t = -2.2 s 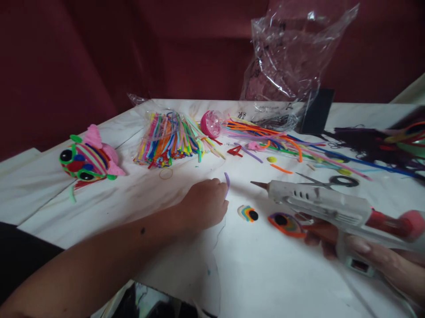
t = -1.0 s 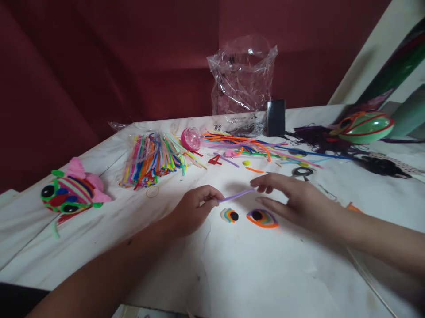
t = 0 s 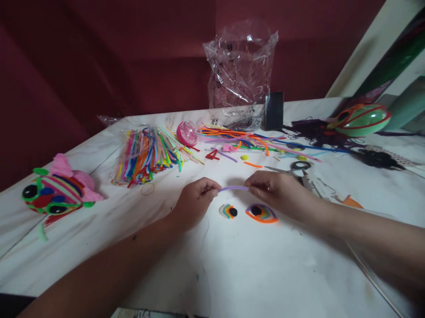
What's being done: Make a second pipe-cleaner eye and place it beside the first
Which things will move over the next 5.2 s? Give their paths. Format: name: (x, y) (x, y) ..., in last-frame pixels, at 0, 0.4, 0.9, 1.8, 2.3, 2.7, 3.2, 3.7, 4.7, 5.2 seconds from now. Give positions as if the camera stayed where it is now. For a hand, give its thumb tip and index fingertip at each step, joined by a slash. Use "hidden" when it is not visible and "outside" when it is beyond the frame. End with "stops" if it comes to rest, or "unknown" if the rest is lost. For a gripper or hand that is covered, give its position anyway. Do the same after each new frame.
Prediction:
short purple pipe cleaner: (234, 187) (229, 193) (229, 201) (227, 206) (227, 207) (227, 208) (227, 208) (227, 207) (226, 208) (223, 209)
left hand: (216, 192)/(220, 192) (217, 193)/(220, 194) (219, 201)/(225, 205) (217, 205)/(226, 208) (218, 205)/(226, 208) (218, 205)/(226, 208) (218, 205)/(225, 208) (218, 206)/(226, 208) (217, 207)/(225, 211) (211, 210)/(217, 215)
right hand: (249, 186)/(246, 190) (244, 194)/(241, 198) (241, 204)/(238, 211) (245, 212)/(234, 218) (243, 209)/(237, 218) (240, 210)/(239, 221) (239, 214)/(241, 224) (238, 216)/(248, 225) (240, 221)/(247, 227) (239, 221)/(247, 228)

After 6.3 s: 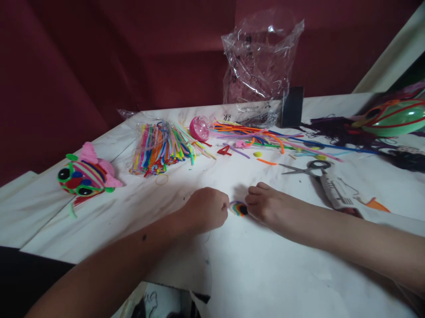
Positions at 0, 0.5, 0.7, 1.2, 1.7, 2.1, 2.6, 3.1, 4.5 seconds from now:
short purple pipe cleaner: (234, 202) (238, 201) (239, 202) (244, 204) (245, 204) (239, 200) (236, 201) stops
left hand: (223, 208)/(225, 213) (224, 210)/(238, 206) (224, 212)/(240, 210) (223, 211)/(245, 207) (223, 211)/(244, 206) (224, 211)/(239, 201) (223, 209)/(234, 195) (222, 210)/(234, 196) (222, 209)/(226, 211)
right hand: (249, 215)/(259, 221) (249, 214)/(257, 221) (251, 211)/(258, 221) (278, 179)/(277, 183) (268, 202)/(251, 195) (263, 209)/(248, 205) (257, 221)/(235, 204) (271, 203)/(260, 207) (257, 228)/(235, 215)

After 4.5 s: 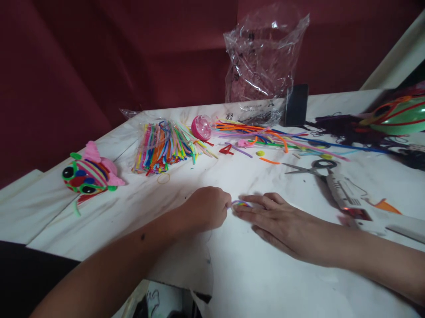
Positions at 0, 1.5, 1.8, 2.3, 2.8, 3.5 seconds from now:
short purple pipe cleaner: (236, 201) (226, 210) (225, 210) (227, 210) stops
left hand: (223, 209)/(227, 210) (218, 198)/(223, 198) (219, 198)/(221, 201) (224, 206)/(226, 212) (224, 214)/(223, 216) (224, 214)/(222, 215)
right hand: (259, 228)/(236, 214) (252, 219)/(231, 208) stops

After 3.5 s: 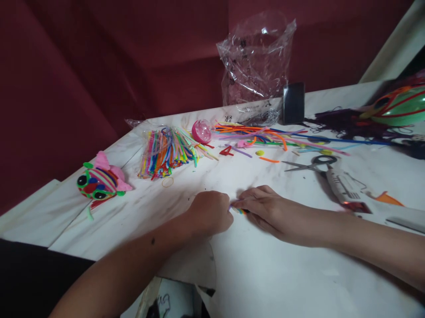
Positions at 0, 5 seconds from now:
white hot glue gun: (346, 188) (264, 227)
right hand: (251, 214)/(231, 207) (293, 251)/(275, 225)

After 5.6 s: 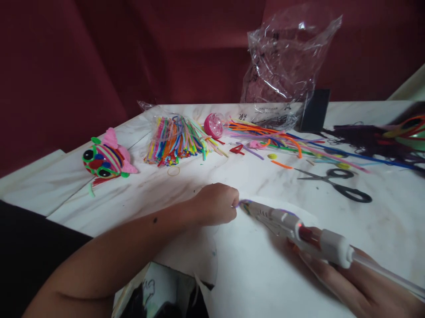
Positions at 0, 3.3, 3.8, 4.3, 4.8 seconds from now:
white hot glue gun: (292, 227) hidden outside stops
short orange pipe cleaner: (282, 165) (282, 165) (274, 189) (247, 214) (253, 218)
left hand: (230, 211)/(235, 209) (231, 206)/(233, 213) (230, 208)/(234, 214) (231, 208)/(235, 216) (241, 206)/(233, 212)

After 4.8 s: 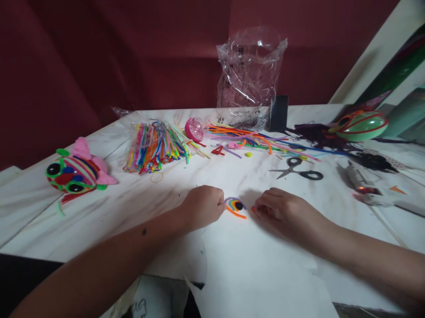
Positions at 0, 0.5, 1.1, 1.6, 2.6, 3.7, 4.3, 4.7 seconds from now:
short orange pipe cleaner: (236, 214) (236, 212) (255, 180) stops
bunch of long orange and purple pipe cleaners: (236, 132) (236, 132) (236, 132) (236, 132) (236, 132) (243, 128) (242, 121) (243, 117)
left hand: (224, 204)/(218, 211) (227, 205)/(218, 210) (225, 206)/(218, 209) (224, 205)/(217, 210) (215, 206)/(217, 213) (213, 203)/(214, 210) stops
right hand: (256, 209)/(259, 217) (247, 210)/(247, 219) (256, 203)/(250, 209) (262, 197)/(255, 202) (272, 170)/(269, 176) (265, 136)/(268, 139) (265, 107)/(264, 108) (269, 101)/(266, 102)

